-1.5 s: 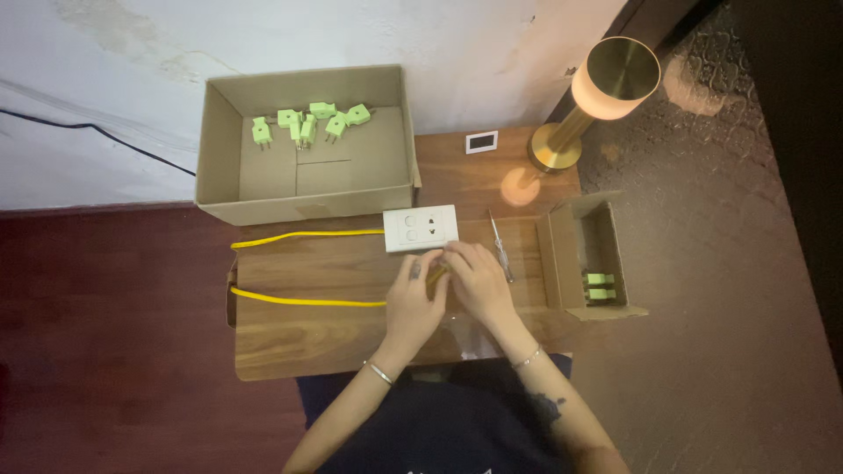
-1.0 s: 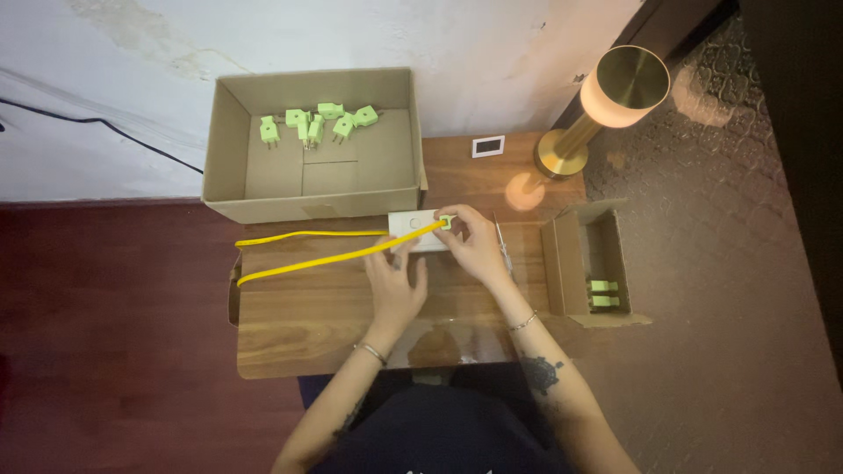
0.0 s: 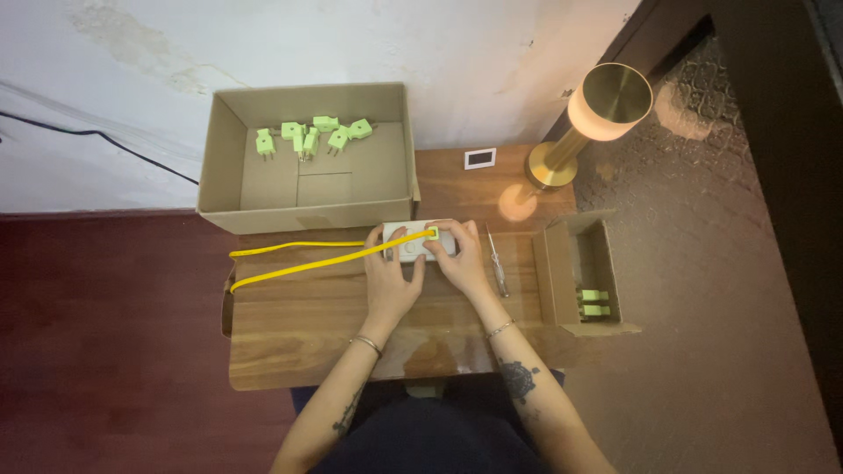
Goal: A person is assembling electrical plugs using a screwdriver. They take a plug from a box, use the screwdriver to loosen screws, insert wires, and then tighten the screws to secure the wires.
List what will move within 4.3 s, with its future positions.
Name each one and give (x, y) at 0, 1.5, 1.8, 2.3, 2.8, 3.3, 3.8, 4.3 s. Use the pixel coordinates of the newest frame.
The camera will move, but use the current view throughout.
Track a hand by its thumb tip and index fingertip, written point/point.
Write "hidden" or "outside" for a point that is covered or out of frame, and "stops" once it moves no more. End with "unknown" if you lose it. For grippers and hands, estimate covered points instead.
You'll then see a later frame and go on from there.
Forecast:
left hand: (423, 255)/(403, 228) (421, 252)/(409, 237) (423, 251)/(410, 237) (400, 242)/(404, 236) (407, 242)/(397, 232) (404, 243)/(397, 233) (424, 253)/(409, 228) (425, 252)/(408, 230)

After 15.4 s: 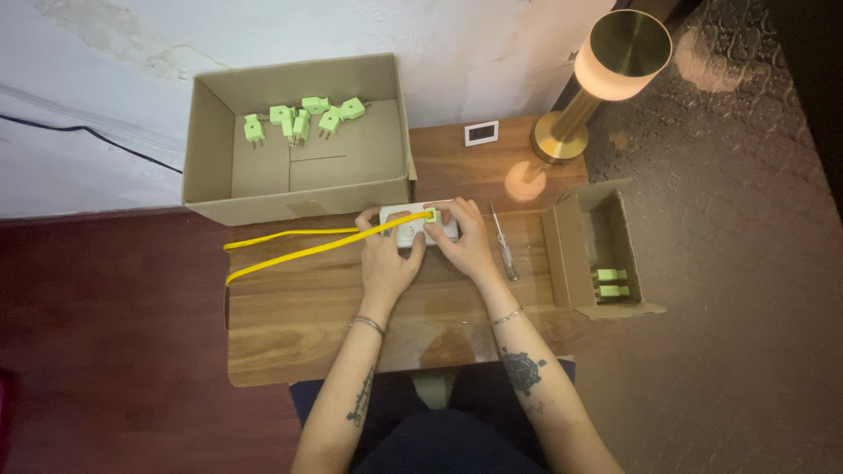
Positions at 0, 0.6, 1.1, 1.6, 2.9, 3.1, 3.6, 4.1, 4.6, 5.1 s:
left hand: (424, 235)/(409, 217) (425, 233)/(408, 218) (425, 234)/(409, 217) (424, 235)/(409, 217) (424, 234)/(413, 218) (426, 234)/(415, 216) (420, 235)/(405, 212) (405, 225)/(395, 210) (409, 226)/(395, 211) (416, 226)/(399, 211)

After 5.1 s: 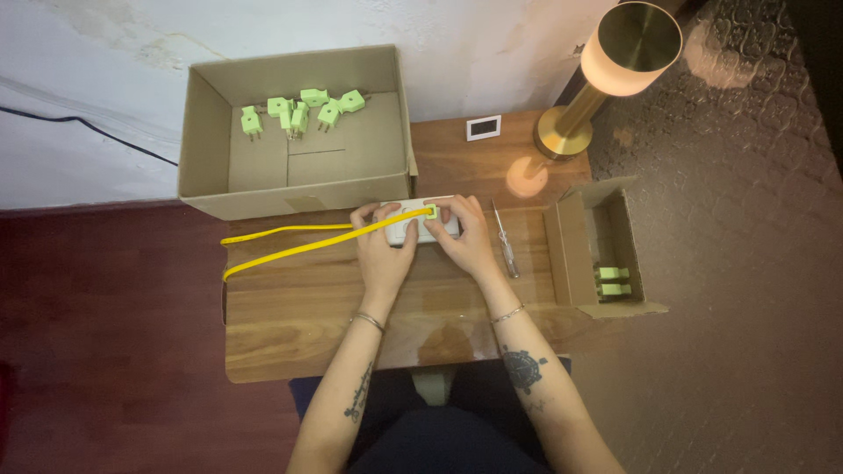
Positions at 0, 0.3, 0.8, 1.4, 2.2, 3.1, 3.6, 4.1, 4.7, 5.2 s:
green plug with yellow cable: (431, 211) (432, 211) (431, 210) (431, 212) (432, 214) (432, 213) (434, 213) (437, 224) (458, 271) (463, 270)
left hand: (416, 223)/(399, 208) (416, 223)/(398, 208) (413, 222)/(399, 209) (430, 238)/(413, 205) (432, 235)/(412, 206) (434, 234)/(412, 205) (434, 234)/(413, 204) (433, 241)/(415, 208) (478, 322)/(463, 319) (465, 281)/(461, 263)
right hand: (423, 222)/(427, 205) (423, 222)/(427, 205) (424, 222)/(427, 204) (428, 223)/(434, 197) (425, 224)/(428, 206) (425, 224)/(429, 205) (427, 222)/(429, 206) (431, 233)/(431, 214) (458, 279)/(459, 268) (478, 274)/(473, 264)

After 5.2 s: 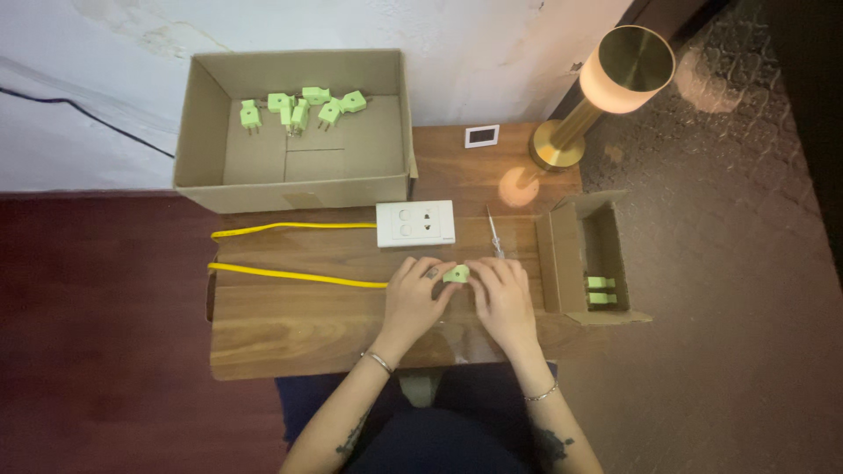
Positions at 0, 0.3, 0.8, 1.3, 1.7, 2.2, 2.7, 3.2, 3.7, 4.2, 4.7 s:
clear-handled screwdriver: (495, 242) (495, 241) (499, 250) (482, 259) (480, 256) (471, 258) (466, 256) (471, 256) (464, 256) (467, 258) (466, 264)
right hand: (470, 278)/(466, 268) (495, 265)/(510, 257) (498, 257)/(510, 256) (478, 254)/(487, 253) (476, 250)/(487, 250) (462, 258)/(475, 249) (462, 263)/(458, 258) (462, 267)/(467, 249) (465, 265)/(452, 244) (469, 260)/(453, 251) (453, 273)/(456, 259)

